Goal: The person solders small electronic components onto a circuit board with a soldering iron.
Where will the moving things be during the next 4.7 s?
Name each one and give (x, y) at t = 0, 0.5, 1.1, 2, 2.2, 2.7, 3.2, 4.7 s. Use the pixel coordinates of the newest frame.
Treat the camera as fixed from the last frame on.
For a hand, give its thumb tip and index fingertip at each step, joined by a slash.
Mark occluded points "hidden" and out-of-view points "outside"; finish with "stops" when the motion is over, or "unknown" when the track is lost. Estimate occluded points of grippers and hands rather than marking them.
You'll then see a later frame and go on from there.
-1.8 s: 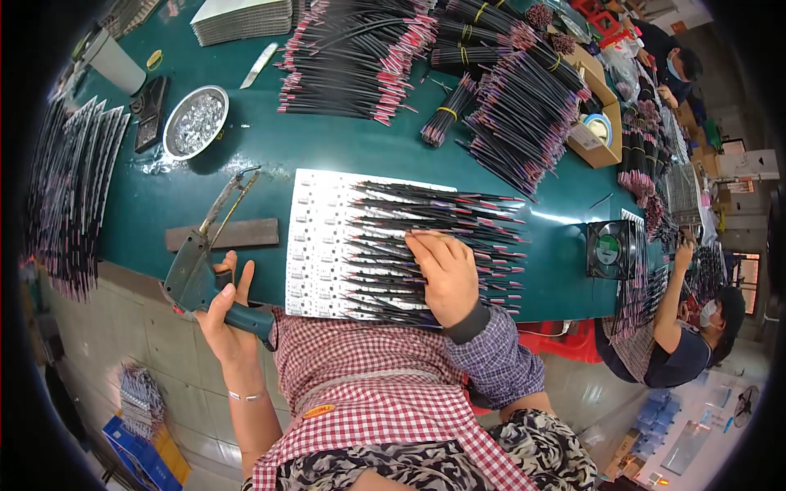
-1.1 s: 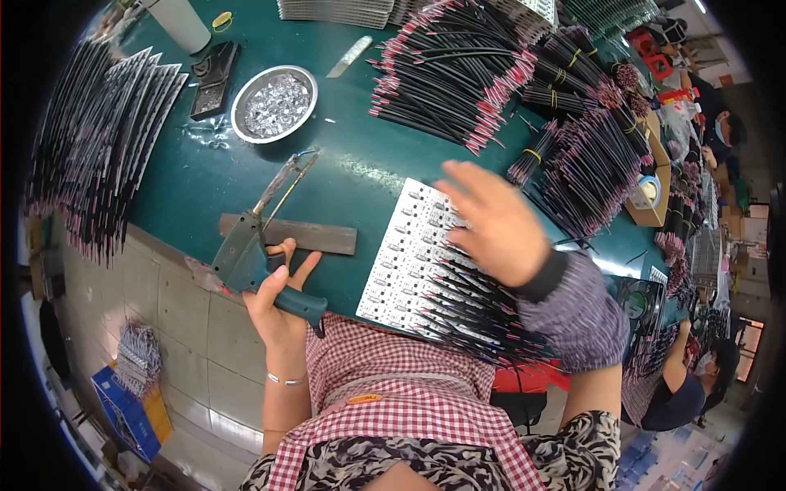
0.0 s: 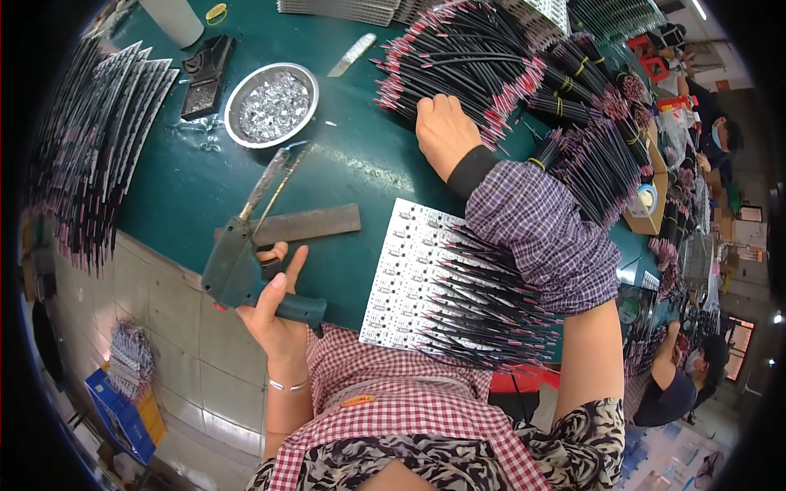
green soldering gun: (236, 265) (240, 287) (246, 294) (323, 290) (331, 290) (332, 293) (331, 292) (342, 308)
handful of black red-tipped wires: (452, 113) (480, 112) (524, 173) (478, 244) (477, 243) (475, 243) (476, 241) (470, 241)
left hand: (279, 276)/(260, 249) (285, 300)/(259, 266) (292, 309)/(266, 273) (350, 316)/(335, 291) (355, 313)/(344, 295) (354, 316)/(343, 298) (354, 314)/(342, 298) (354, 325)/(349, 310)
right hand: (428, 123)/(429, 118) (471, 119)/(469, 106) (498, 162)/(496, 149) (460, 245)/(438, 212) (456, 245)/(435, 211) (457, 248)/(437, 213) (459, 243)/(441, 208) (454, 248)/(435, 217)

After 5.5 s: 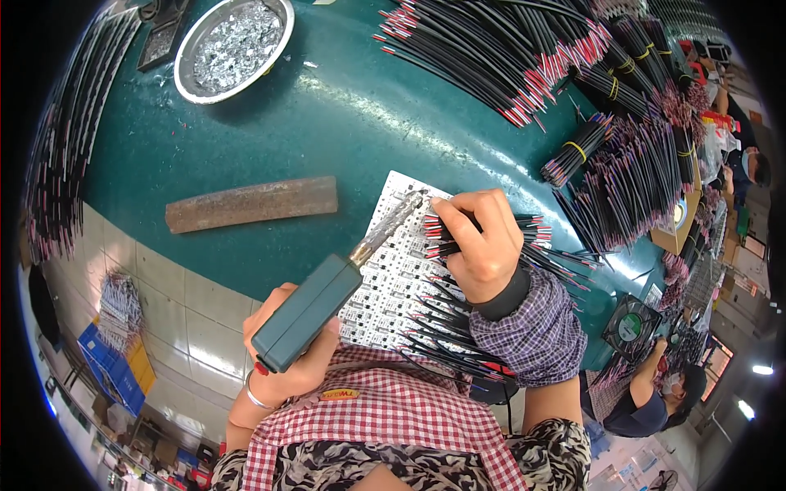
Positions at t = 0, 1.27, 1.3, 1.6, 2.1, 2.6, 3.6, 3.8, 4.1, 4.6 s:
green soldering gun: (313, 307) (285, 314) (285, 314) (294, 317) (305, 310) (320, 305) (320, 312) (311, 318) (315, 318) (293, 328)
handful of black red-tipped wires: (481, 234) (546, 306) (542, 306) (472, 259) stops
left hand: (328, 325)/(322, 309) (317, 330)/(306, 310) (316, 331)/(305, 311) (317, 329)/(309, 309) (321, 329)/(315, 307) (328, 324)/(324, 311) (327, 328)/(323, 316) (322, 335)/(318, 323) (323, 334)/(319, 320) (317, 341)/(310, 324)
right hand: (461, 232)/(442, 200) (526, 284)/(520, 225) (537, 291)/(531, 231) (454, 242)/(438, 203) (451, 254)/(433, 218) (455, 256)/(430, 219) (456, 252)/(431, 221) (455, 252)/(430, 221) (450, 250)/(431, 226) (446, 248)/(431, 225)

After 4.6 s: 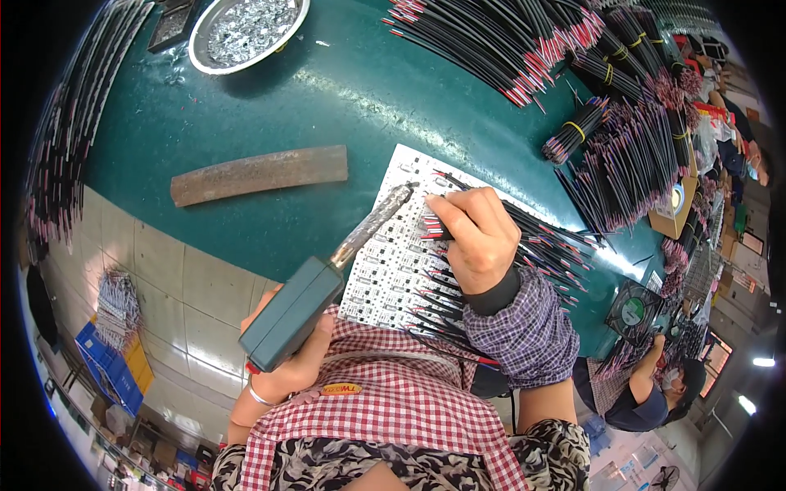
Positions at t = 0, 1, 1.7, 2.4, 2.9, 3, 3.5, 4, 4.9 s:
green soldering gun: (297, 308) (303, 304) (324, 301) (322, 307) (314, 315) (316, 314) (324, 316) (287, 331) (316, 319)
handful of black red-tipped wires: (475, 231) (478, 253) (475, 248) (474, 248) (474, 248) (473, 248) (472, 248) (487, 278) (465, 262)
left hand: (322, 322)/(315, 303) (323, 321)/(316, 300) (328, 318)/(327, 303) (329, 323)/(327, 311) (327, 329)/(324, 315) (326, 329)/(323, 313) (328, 328)/(326, 316) (311, 341)/(303, 319) (324, 334)/(321, 317)
right hand: (453, 224)/(439, 200) (454, 246)/(432, 200) (447, 248)/(431, 211) (455, 250)/(431, 213) (454, 251)/(431, 214) (453, 250)/(430, 214) (448, 250)/(429, 216) (463, 271)/(450, 234) (441, 263)/(427, 230)

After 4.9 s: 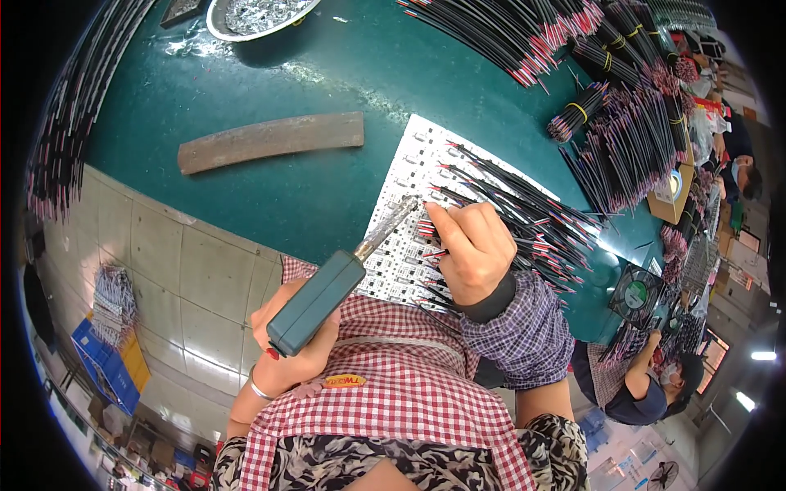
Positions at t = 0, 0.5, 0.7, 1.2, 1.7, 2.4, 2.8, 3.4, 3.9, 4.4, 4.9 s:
green soldering gun: (321, 297) (320, 300) (316, 303) (326, 304) (315, 309) (264, 320) (167, 334) (253, 304) (297, 306) (318, 305) (327, 305)
handful of black red-tipped wires: (474, 236) (474, 236) (474, 235) (473, 236) (474, 236) (486, 238) (477, 228) (510, 253) (473, 255) stops
left hand: (328, 313)/(326, 295) (330, 316)/(329, 301) (331, 317)/(327, 303) (332, 318)/(330, 306) (328, 323)/(324, 307) (292, 329)/(283, 311) (215, 336)/(179, 303) (289, 322)/(264, 290) (318, 323)/(313, 314) (330, 324)/(325, 309) (333, 322)/(328, 311)
right hand: (449, 238)/(436, 203) (446, 235)/(436, 201) (447, 236)/(434, 203) (450, 237)/(433, 205) (455, 238)/(434, 206) (447, 239)/(433, 212) (433, 231)/(424, 210) (485, 247)/(477, 194) (455, 251)/(430, 217) stops

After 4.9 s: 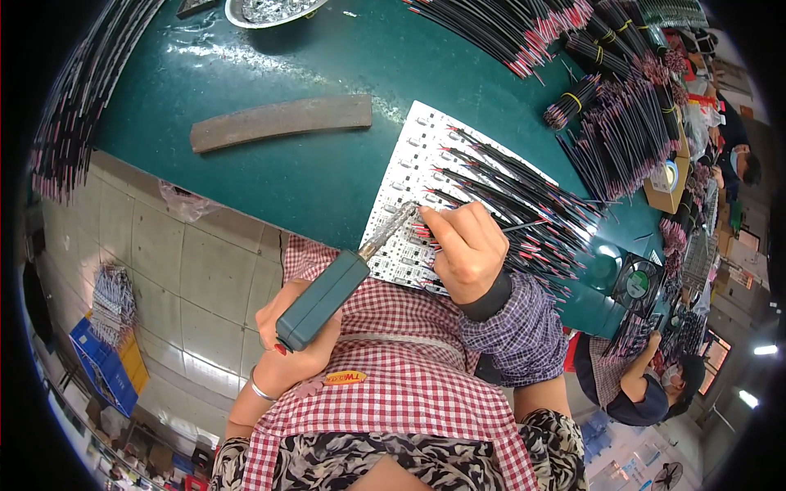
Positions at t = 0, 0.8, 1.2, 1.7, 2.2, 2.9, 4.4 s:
green soldering gun: (327, 295) (325, 302) (317, 307) (309, 313) (299, 313) (319, 308) (315, 315)
handful of black red-tipped wires: (469, 241) (470, 241) (469, 241) (469, 241) (468, 249) stops
left hand: (333, 312)/(328, 300) (330, 317)/(328, 306) (326, 320)/(323, 307) (325, 327)/(322, 312) (322, 328)/(313, 310) (330, 324)/(326, 308) (327, 326)/(322, 313)
right hand: (451, 240)/(428, 208) (451, 238)/(429, 211) (451, 236)/(429, 211) (451, 235)/(427, 211) (447, 249)/(432, 204) stops

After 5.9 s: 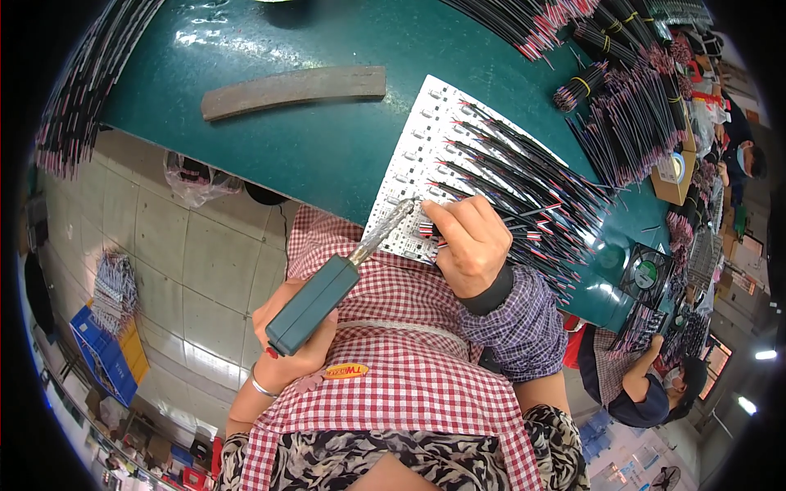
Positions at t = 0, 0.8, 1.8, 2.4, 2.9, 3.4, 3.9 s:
green soldering gun: (317, 300) (323, 298) (300, 302) (310, 302) (323, 300) (326, 302) (320, 307)
handful of black red-tipped wires: (474, 233) (477, 233) (488, 248) (472, 241) stops

